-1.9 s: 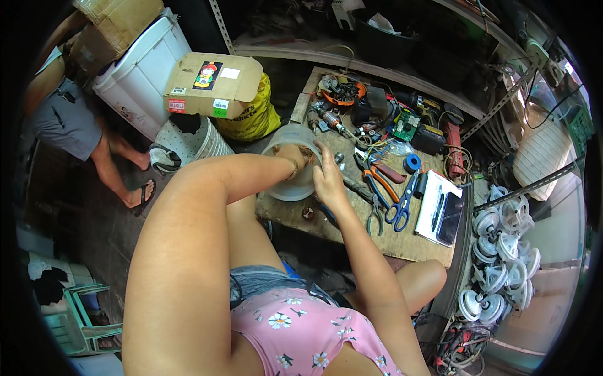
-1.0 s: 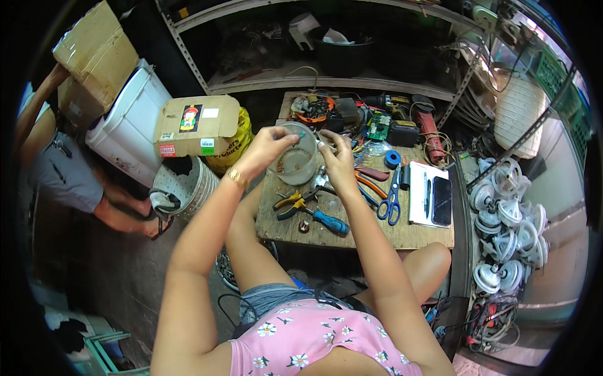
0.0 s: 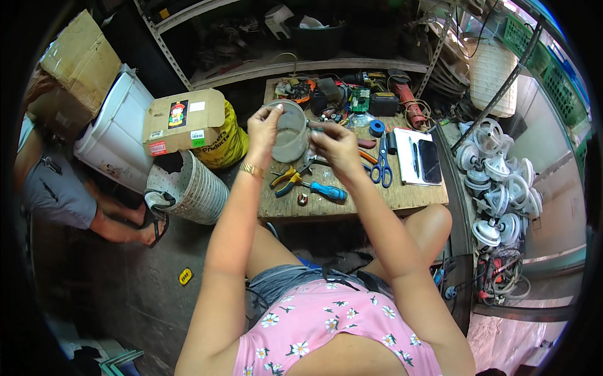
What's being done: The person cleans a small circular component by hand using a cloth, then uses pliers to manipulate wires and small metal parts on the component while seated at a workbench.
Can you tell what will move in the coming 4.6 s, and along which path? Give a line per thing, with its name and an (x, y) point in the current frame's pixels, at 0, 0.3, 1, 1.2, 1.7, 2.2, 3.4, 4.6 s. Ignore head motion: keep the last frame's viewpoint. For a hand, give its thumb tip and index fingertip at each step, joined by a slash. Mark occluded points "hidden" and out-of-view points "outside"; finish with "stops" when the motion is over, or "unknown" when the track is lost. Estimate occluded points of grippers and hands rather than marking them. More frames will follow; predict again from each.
translucent plastic tub: (285, 132) (285, 132) (282, 131) (263, 140) (264, 134) stops
small round copper-wound coil: (302, 199) (302, 199) (302, 199) (302, 199) (302, 199) (302, 199) (327, 189) (306, 186)
left hand: (277, 107)/(278, 113) (246, 105)/(263, 110) (292, 135)/(286, 108) (257, 160)/(259, 149) (259, 148)/(258, 135) (304, 203)/(295, 194) (333, 200)/(326, 182) (317, 201)/(305, 175)
right hand: (311, 138)/(309, 131) (353, 231)/(348, 226) (354, 245)/(354, 236) (353, 243)/(352, 234) (351, 240)/(350, 230) (327, 202)/(326, 191) (338, 186)/(343, 183) (362, 189)/(367, 180)

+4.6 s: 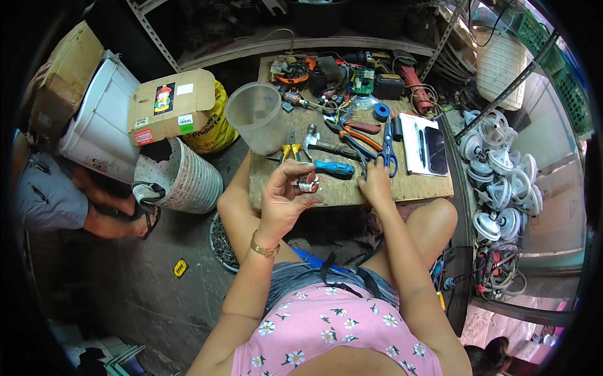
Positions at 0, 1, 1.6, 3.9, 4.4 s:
small round copper-wound coil: (309, 183) (318, 183) hidden hidden (317, 167)
dark green-handled cutting pliers: (364, 165) (342, 162) (356, 172) (379, 194) (401, 192)
left hand: (321, 199)/(307, 169) (320, 192)/(320, 166) (351, 206)/(348, 190) (360, 198)/(352, 194) (317, 172)/(317, 158)
right hand: (364, 177)/(369, 167) (328, 180)/(330, 178) (361, 172)/(347, 174) (395, 190)/(385, 193) (408, 187)/(413, 179)

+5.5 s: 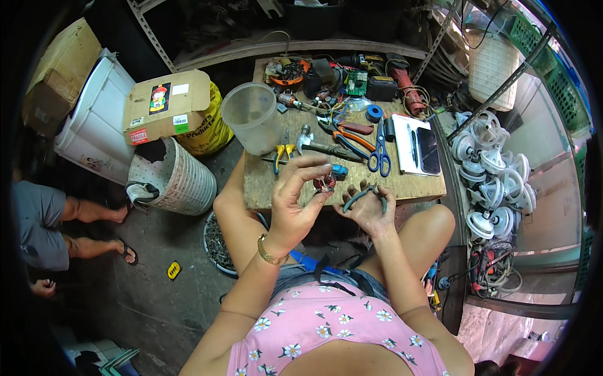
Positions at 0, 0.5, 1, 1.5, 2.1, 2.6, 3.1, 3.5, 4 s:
small round copper-wound coil: (324, 183) (319, 186) (311, 187) (309, 180) (311, 179) (309, 183) stops
dark green-handled cutting pliers: (367, 195) (366, 206) (342, 222) (357, 190) (365, 177) (380, 180) (361, 191) (359, 185) (338, 182)
left hand: (330, 194)/(327, 171) (326, 192)/(320, 168) (327, 203)/(313, 170) (324, 190)/(312, 167) (329, 188)/(318, 164) (329, 193)/(315, 172) (326, 193)/(314, 174) (323, 194)/(313, 177) (318, 195)/(309, 179)
right hand: (379, 188)/(365, 182) (369, 226)/(351, 201) (343, 236)/(333, 217) (365, 205)/(358, 197) (367, 196)/(355, 191) (387, 187)/(382, 174) (361, 197)/(346, 181) (381, 192)/(372, 178) (365, 184)/(365, 174)

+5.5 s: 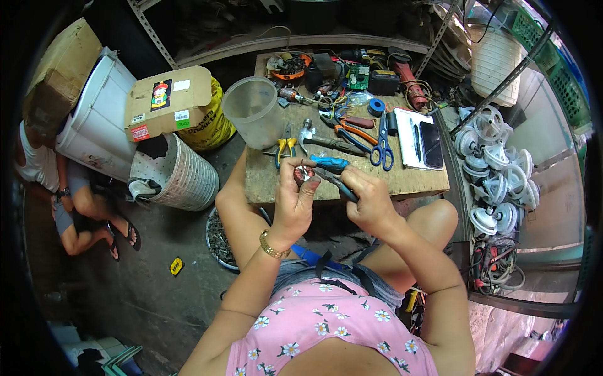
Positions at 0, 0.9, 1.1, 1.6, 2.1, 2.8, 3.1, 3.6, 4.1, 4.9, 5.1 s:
small round copper-wound coil: (303, 174) (309, 176) (258, 165) (296, 172) (246, 163) (292, 170) (295, 171) (298, 152) (283, 158) (302, 163) (281, 153)
dark green-handled cutting pliers: (336, 183) (338, 172) (422, 118) (326, 165) (413, 119) (323, 162) (324, 163) (323, 157) (322, 170) (330, 170) (346, 176)
left hand: (319, 176)/(309, 164) (322, 183)/(309, 166) (288, 168)/(281, 155) (314, 180)/(302, 161) (273, 162)/(267, 151) (309, 175)/(296, 154) (307, 176)/(297, 160) (308, 154)/(292, 141) (289, 164)/(284, 146) (309, 168)/(305, 149) (293, 158)/(283, 142)
right hand: (352, 193)/(343, 182) (362, 175)/(359, 171) (406, 147)/(399, 134) (354, 169)/(350, 162) (394, 145)/(385, 129) (347, 168)/(345, 161) (350, 166)/(347, 159) (331, 174)/(324, 165) (319, 192)/(320, 186) (347, 187)/(338, 172) (355, 191)/(348, 178)

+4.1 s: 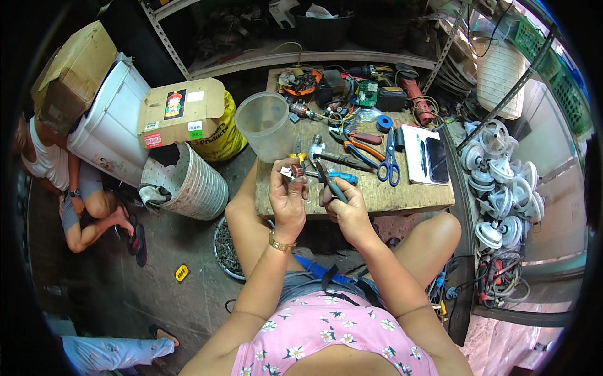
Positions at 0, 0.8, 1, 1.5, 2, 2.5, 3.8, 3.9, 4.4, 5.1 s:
small round copper-wound coil: (292, 172) (311, 177) (291, 167) (305, 172) (293, 163) (319, 179) (289, 181) (298, 186) (302, 193) (307, 203)
dark green-handled cutting pliers: (330, 184) (337, 185) (353, 190) (340, 191) (340, 191) hidden (339, 194) (339, 193) (356, 179) (341, 203)
left hand: (299, 178)/(294, 160) (318, 182)/(314, 164) (302, 172)/(293, 157) (315, 180)/(309, 159) (304, 170)/(301, 154) (308, 183)/(326, 171) (296, 187)/(297, 178) (308, 194)/(303, 181) (318, 203)/(307, 186) (320, 217)/(314, 203)
right hand: (327, 205)/(328, 199) (353, 202)/(345, 187) (361, 205)/(355, 193) (324, 182)/(331, 166) (345, 182)/(352, 166) (325, 193)/(327, 189) (340, 204)/(345, 190) (341, 203)/(346, 192) (358, 193)/(347, 182) (362, 209)/(353, 201)

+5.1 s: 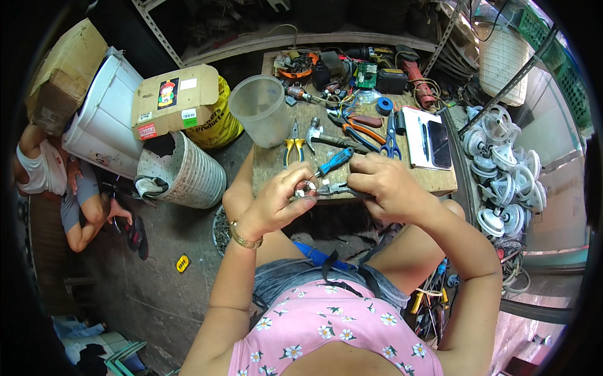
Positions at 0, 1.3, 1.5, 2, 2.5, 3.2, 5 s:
small round copper-wound coil: (304, 190) (302, 173) (309, 174) (308, 179) (286, 170) (304, 171) (309, 169)
dark green-handled cutting pliers: (341, 189) (362, 169) (363, 169) (367, 171) (360, 171) (345, 185) (371, 171)
left hand: (319, 205)/(312, 190) (315, 189)/(300, 168) (317, 190)/(304, 170) (315, 189)/(313, 181) (303, 180)/(295, 172) (316, 177)/(309, 165) (312, 175)/(314, 158)
right hand: (363, 195)/(354, 187) (364, 173)/(364, 161) (329, 176)/(331, 165) (320, 183)/(320, 186) (355, 171)/(356, 164) (347, 202)/(343, 190) (337, 157)/(330, 151)

